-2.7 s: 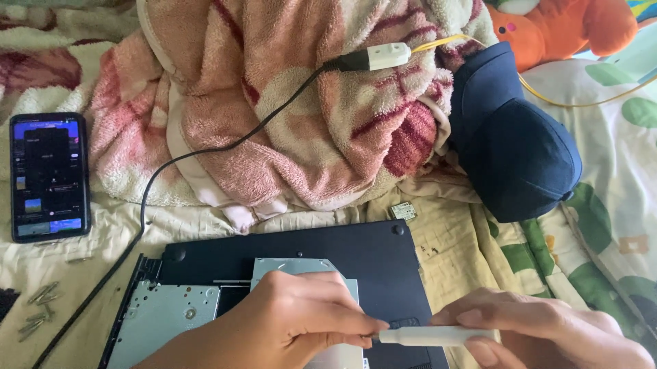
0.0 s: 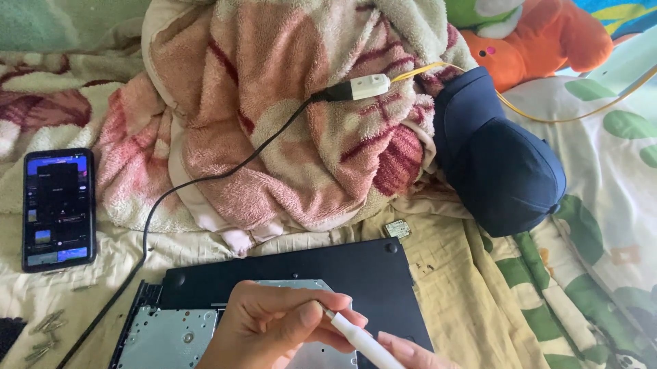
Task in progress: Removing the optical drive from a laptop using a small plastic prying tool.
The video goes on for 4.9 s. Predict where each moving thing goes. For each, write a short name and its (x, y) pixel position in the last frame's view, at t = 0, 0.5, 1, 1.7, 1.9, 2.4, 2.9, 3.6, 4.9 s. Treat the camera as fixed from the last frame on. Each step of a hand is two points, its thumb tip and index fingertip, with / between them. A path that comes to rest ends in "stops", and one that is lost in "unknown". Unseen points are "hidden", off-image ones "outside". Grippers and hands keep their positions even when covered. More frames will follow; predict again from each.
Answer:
left hand: (319, 309)/(349, 302) (313, 329)/(360, 271) (331, 326)/(344, 345) (317, 367)/outside (319, 367)/outside outside outside outside outside

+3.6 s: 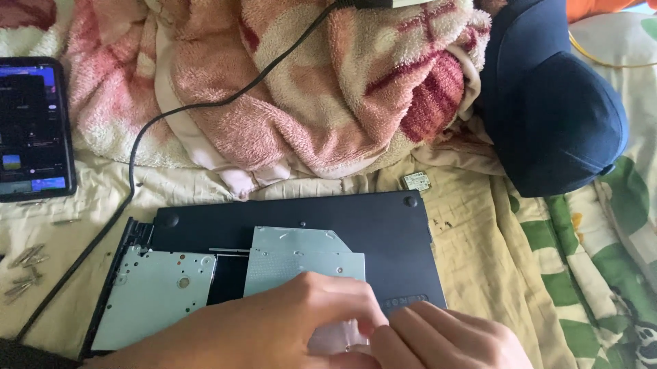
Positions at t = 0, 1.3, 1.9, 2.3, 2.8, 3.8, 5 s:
white precision screwdriver: hidden hidden (357, 349) (349, 352) (370, 367) (389, 368) (386, 217)
left hand: (379, 362)/(367, 355) (355, 365)/(386, 344) (359, 365)/(391, 322) (370, 363)/(391, 341) (358, 354)/(404, 337) outside/(387, 366) (172, 352)/(185, 250)
right hand: (357, 336)/(408, 367) (341, 333)/(382, 354) (338, 355)/(367, 361) (354, 335)/(401, 365) (359, 344)/(365, 360) (383, 326)/outside (402, 171)/(389, 187)

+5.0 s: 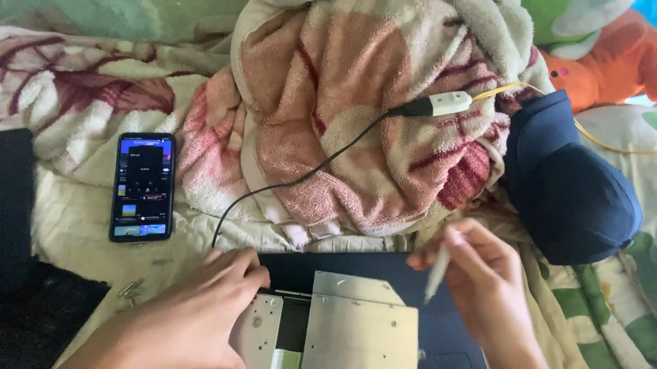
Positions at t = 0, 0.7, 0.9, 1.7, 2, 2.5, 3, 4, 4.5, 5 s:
white precision screwdriver: (437, 271) (437, 313) (447, 310) (484, 301) (491, 304) (479, 293) (477, 292) (480, 284) (486, 283) (487, 281)
silver optical drive: (303, 333) (307, 330) (308, 332) (342, 312) (325, 331) (336, 335) (338, 337) (346, 317) (346, 315) (356, 313)
left hand: outside/(261, 288) (248, 353)/(245, 303) (248, 361)/(239, 310) (203, 266)/(204, 193) (212, 297)/(195, 325) (211, 320)/(199, 350) (205, 343)/(230, 361) (259, 339)/(251, 294) (258, 342)/(253, 283) (252, 353)/(262, 317)
right hand: (450, 234)/(440, 246) (407, 347)/(393, 319) (411, 335)/(397, 307) (451, 319)/(441, 297) (459, 322)/(453, 302) (452, 306)/(439, 288) (453, 304)/(438, 286) (451, 293)/(445, 283) (454, 294)/(453, 285) (452, 296)/(450, 279)

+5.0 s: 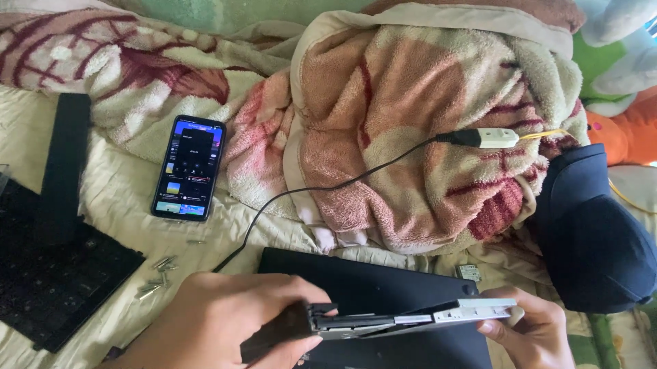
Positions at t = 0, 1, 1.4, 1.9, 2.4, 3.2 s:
white precision screwdriver: (514, 316) (536, 325) (541, 328) hidden hidden hidden
silver optical drive: (395, 324) (407, 345) (415, 353) (424, 358) (428, 358) (437, 362)
left hand: (309, 343)/(322, 310) (306, 358)/(338, 344) (322, 348)/(347, 361) outside outside outside
right hand: (476, 325)/(475, 308) (494, 339)/(495, 314) (507, 347)/(508, 320) (516, 351)/(501, 327) (513, 353)/(508, 337) (515, 357)/(509, 336)

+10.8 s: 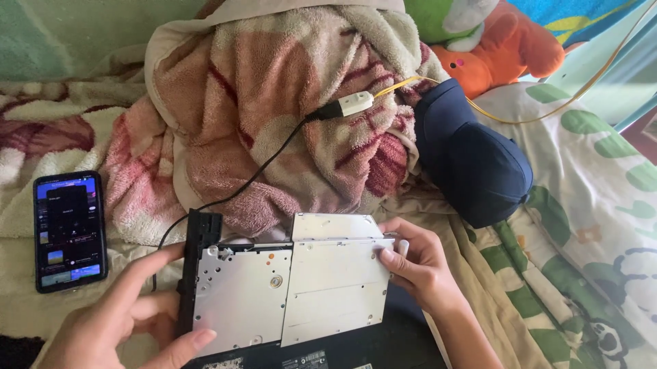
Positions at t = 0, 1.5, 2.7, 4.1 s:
white precision screwdriver: (401, 249) (386, 269) (391, 280) (388, 344)
silver optical drive: (289, 287) (306, 305) (316, 296) (283, 315)
left hand: (211, 337)/(188, 248) (257, 347)/(237, 282) (250, 328)/(245, 305) (212, 331)/(216, 319)
right hand: (379, 251)/(374, 240) (358, 281)/(358, 264) (356, 304)/(367, 278) (361, 316)/(363, 327)

